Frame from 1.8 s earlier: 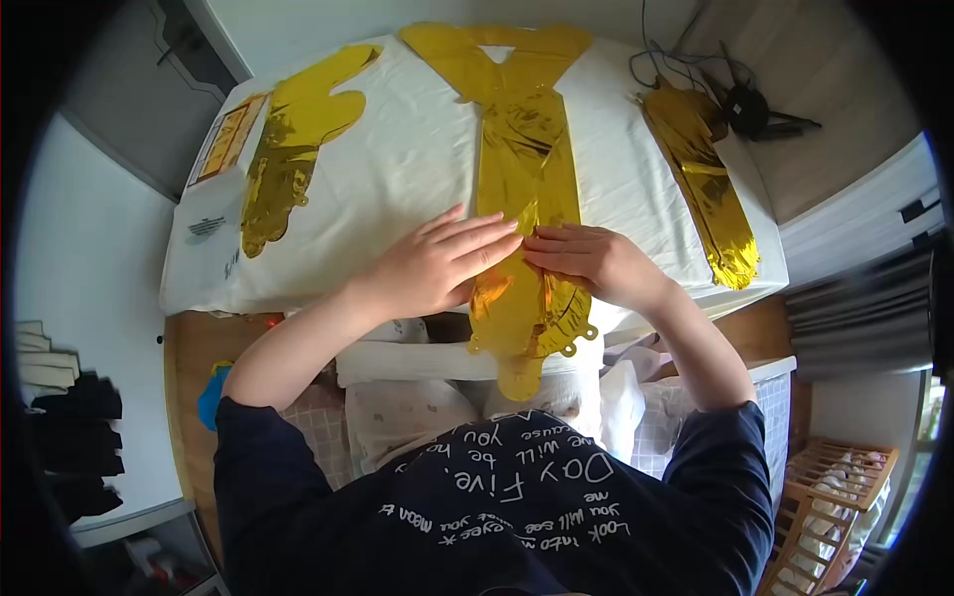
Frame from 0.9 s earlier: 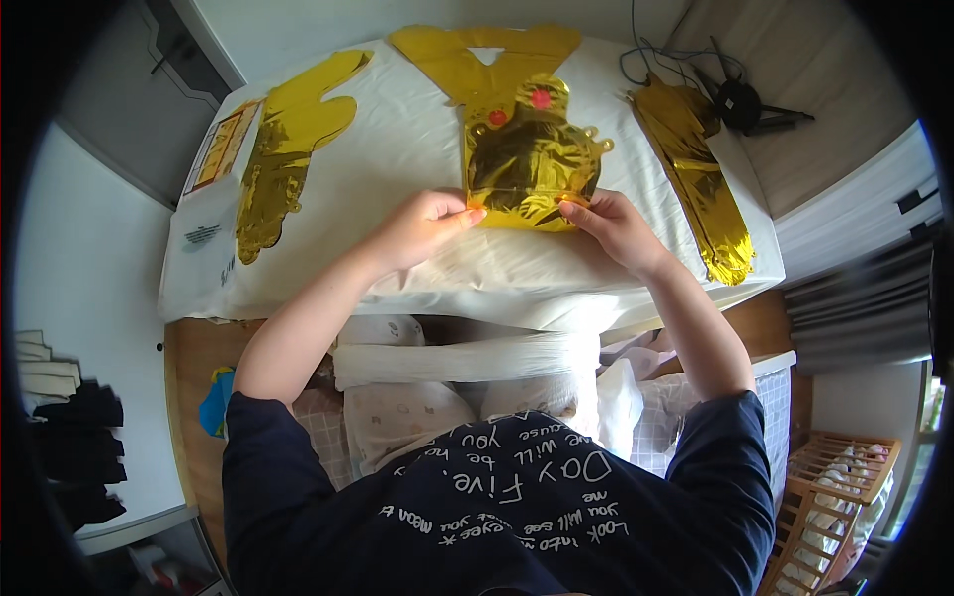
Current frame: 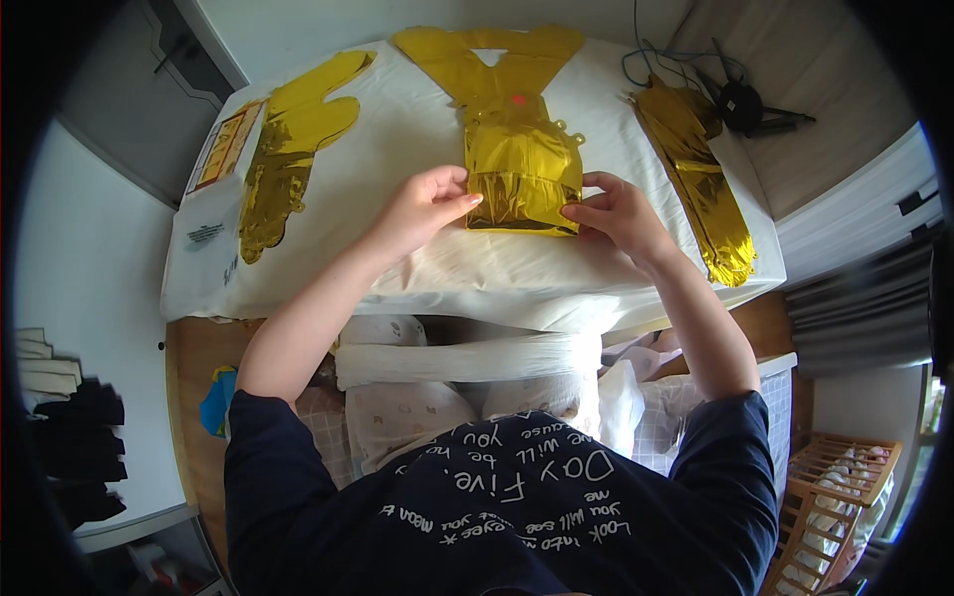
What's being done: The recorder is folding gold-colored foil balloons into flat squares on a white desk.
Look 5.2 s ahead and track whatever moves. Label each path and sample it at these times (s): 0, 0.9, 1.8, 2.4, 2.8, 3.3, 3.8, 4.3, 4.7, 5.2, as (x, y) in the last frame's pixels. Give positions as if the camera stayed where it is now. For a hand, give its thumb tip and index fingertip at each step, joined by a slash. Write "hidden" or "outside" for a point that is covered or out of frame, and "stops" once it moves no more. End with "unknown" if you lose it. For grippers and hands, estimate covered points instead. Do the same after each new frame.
long straight gold foil balloon: (522, 170) (518, 170) (515, 162) (515, 162) (515, 161) (513, 152) (512, 158) (510, 157) (511, 159) (515, 202)
left hand: (480, 196)/(480, 184) (481, 223)/(466, 151) (515, 241)/(549, 205) (517, 246)/(551, 208) (517, 240)/(549, 207) (509, 245)/(528, 206) (496, 267)/(498, 204) (483, 309)/(493, 232) (492, 312)/(494, 233) (486, 327)/(488, 274)
right hand: (565, 209)/(569, 187) (561, 204)/(564, 186) (557, 203)/(561, 180) (565, 271)/(558, 244) (569, 264)/(558, 236) (507, 237)/(512, 168) (505, 243)/(507, 173) (508, 233)/(500, 184) (513, 230)/(500, 183) (528, 285)/(512, 232)

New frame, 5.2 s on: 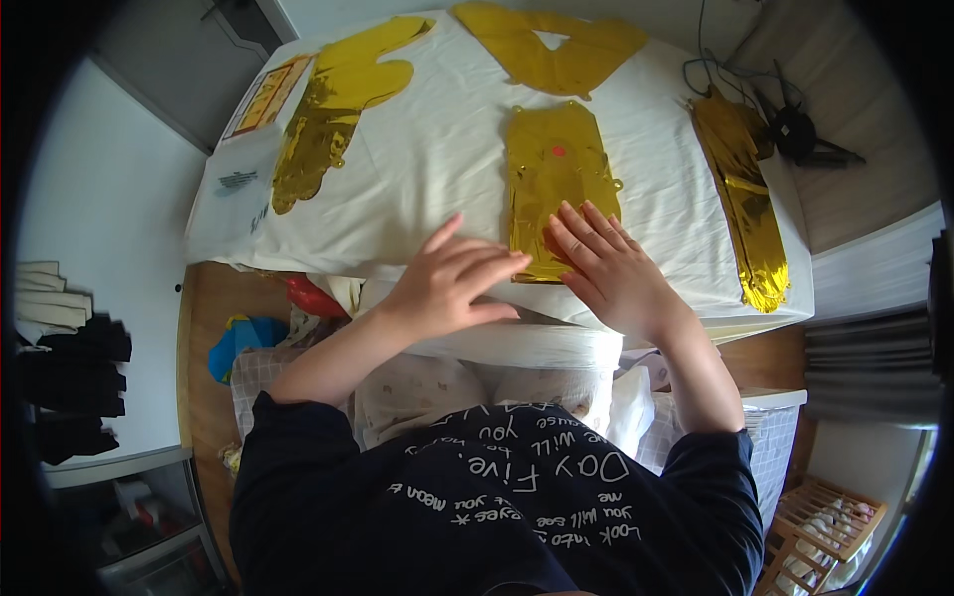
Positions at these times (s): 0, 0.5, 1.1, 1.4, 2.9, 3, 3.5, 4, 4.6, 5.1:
left hand: (514, 312)/(525, 259) (491, 251)/(499, 221) (508, 273)/(514, 224) (504, 275)/(511, 223) (510, 206)/(516, 161) (506, 205)/(511, 163) (514, 214)/(523, 191) (512, 216)/(533, 197) (515, 216)/(525, 191) (515, 215)/(534, 182)

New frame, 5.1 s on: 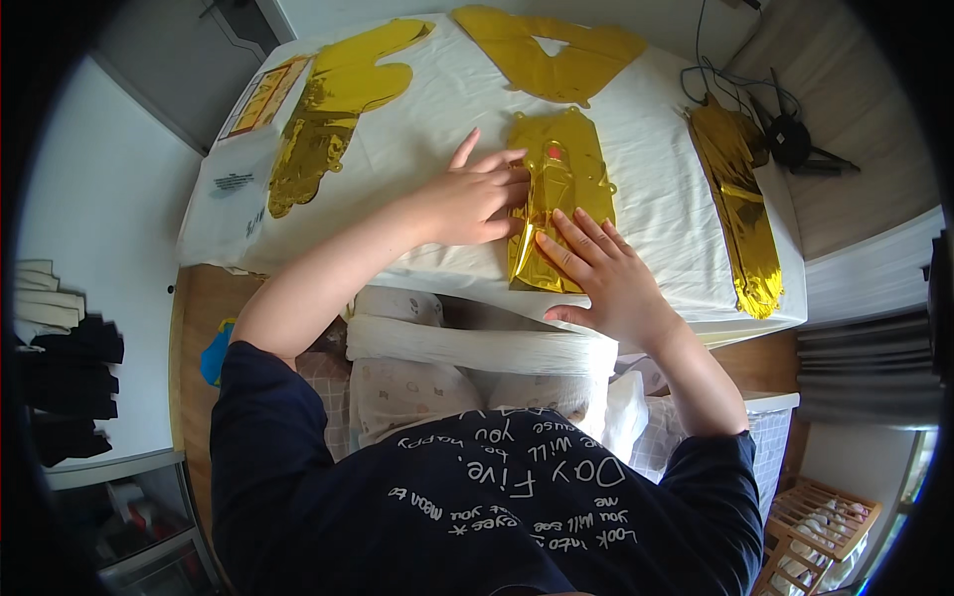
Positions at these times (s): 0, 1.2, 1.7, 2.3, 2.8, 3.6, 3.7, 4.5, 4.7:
long straight gold foil balloon: (560, 195) (556, 194) (554, 212) (553, 220) (551, 220) (551, 198) (553, 193) (547, 208) (546, 216)
left hand: (513, 221)/(532, 188) (500, 282)/(533, 240) (497, 277)/(524, 255) (488, 275)/(517, 260) (487, 272)/(518, 261) (498, 248)/(501, 240) (506, 221)/(493, 232) (491, 244)/(515, 224) (493, 233)/(518, 225)
right hand: (553, 296)/(540, 234) (578, 293)/(584, 261) (596, 299)/(589, 282) (594, 285)/(586, 268) (597, 281)/(586, 227) (597, 260)/(601, 251) (601, 238)/(603, 232) (594, 265)/(593, 246) (592, 279)/(589, 258)

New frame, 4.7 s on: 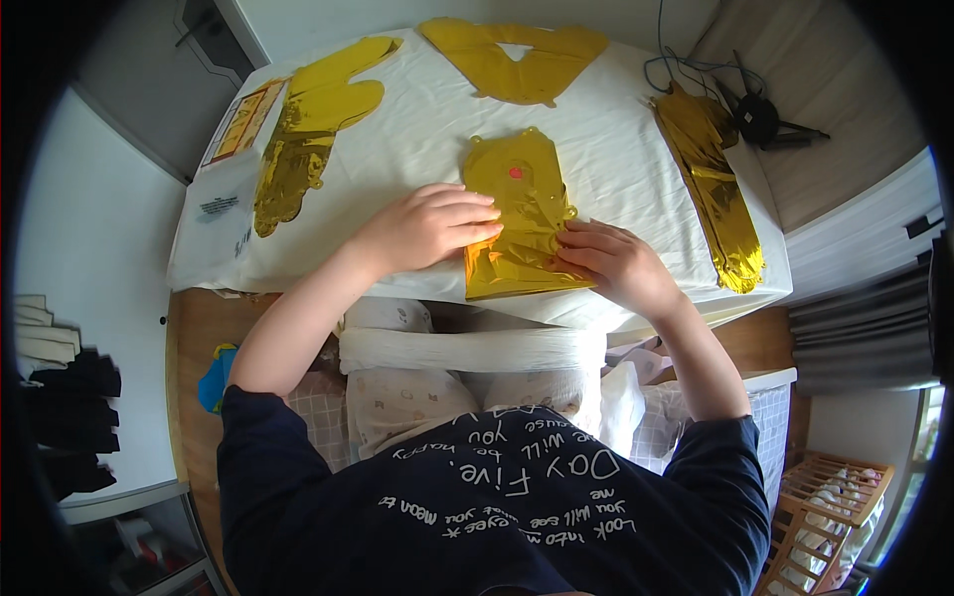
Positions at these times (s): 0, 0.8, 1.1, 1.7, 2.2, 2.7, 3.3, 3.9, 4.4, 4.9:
long straight gold foil balloon: (522, 215) (518, 214) (516, 217) (517, 216) (515, 218) (515, 196) (515, 188) stops
left hand: (472, 235)/(495, 226) (458, 265)/(486, 238) (459, 264)/(482, 244) (458, 267)/(481, 245) (460, 270)/(480, 245) (466, 245)/(476, 228) (471, 203)/(464, 204) (469, 181)/(451, 194) (474, 183)/(452, 186) (530, 211)/(541, 171)
right hand: (572, 271)/(566, 251) (579, 268)/(567, 252) (574, 270)/(564, 255) (582, 253)/(565, 228) (579, 266)/(556, 239) (561, 241)/(567, 237) (557, 208)/(578, 228) (551, 194)/(564, 216) (548, 194)/(560, 211) (548, 194)/(560, 206)

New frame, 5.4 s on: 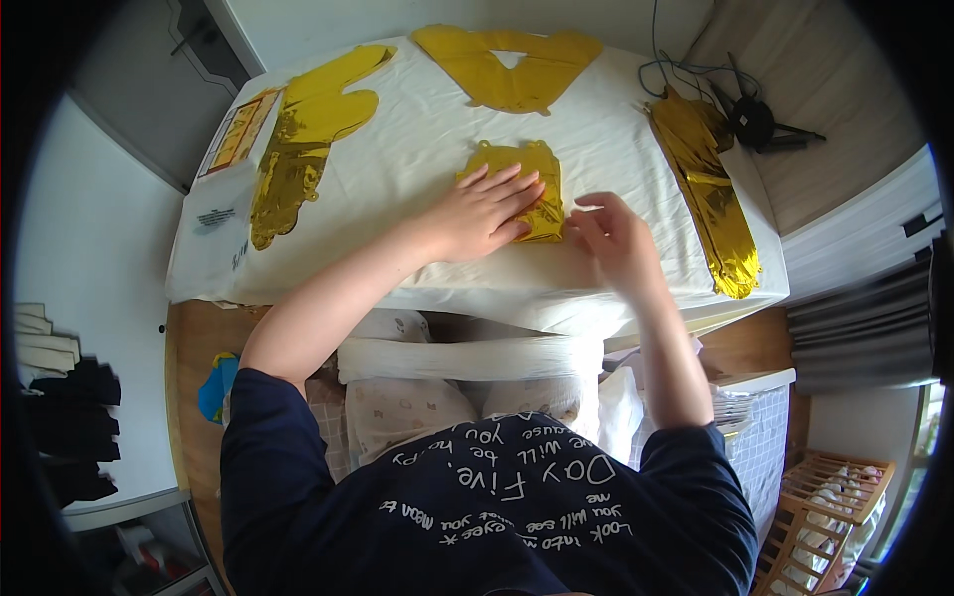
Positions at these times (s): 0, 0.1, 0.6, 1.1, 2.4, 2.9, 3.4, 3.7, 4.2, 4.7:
left hand: (524, 228)/(537, 186) (524, 228)/(540, 186) (528, 231)/(535, 176) (524, 234)/(535, 180) (525, 245)/(542, 195) (529, 247)/(538, 195) (526, 247)/(541, 192) (524, 248)/(543, 192) (527, 246)/(538, 185) (520, 249)/(533, 179)
right hand: (574, 216)/(575, 203) (563, 248)/(562, 217) (547, 284)/(546, 242) (573, 252)/(576, 217) (572, 221)/(571, 193) (580, 238)/(560, 223) (576, 259)/(562, 228) (570, 272)/(562, 230) (557, 291)/(551, 250) (536, 230)/(535, 192)

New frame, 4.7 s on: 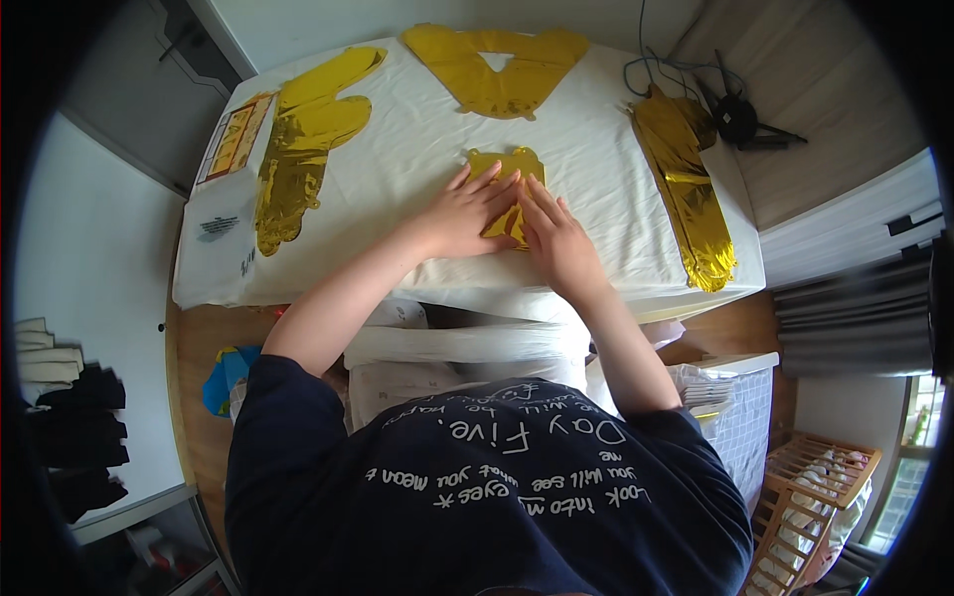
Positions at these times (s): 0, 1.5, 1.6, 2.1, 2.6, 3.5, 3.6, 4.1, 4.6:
long straight gold foil balloon: (505, 198) (494, 206) (494, 215) (491, 230) (492, 240) (521, 236) (520, 230) (524, 239) (525, 239)
left hand: (507, 246)/(518, 181) (472, 288)/(472, 230) (470, 294)/(472, 243) (459, 288)/(465, 260) (454, 294)/(463, 272) (482, 187)/(486, 162) (487, 189)/(490, 168) (488, 204)/(524, 196) (519, 219)/(544, 195)
right hand: (521, 230)/(520, 196) (527, 231)/(527, 188) (536, 237)/(530, 192) (533, 287)/(526, 258) (537, 290)/(527, 266) (566, 193)/(568, 173) (558, 191)/(560, 175) (579, 242)/(567, 220) (577, 259)/(557, 236)

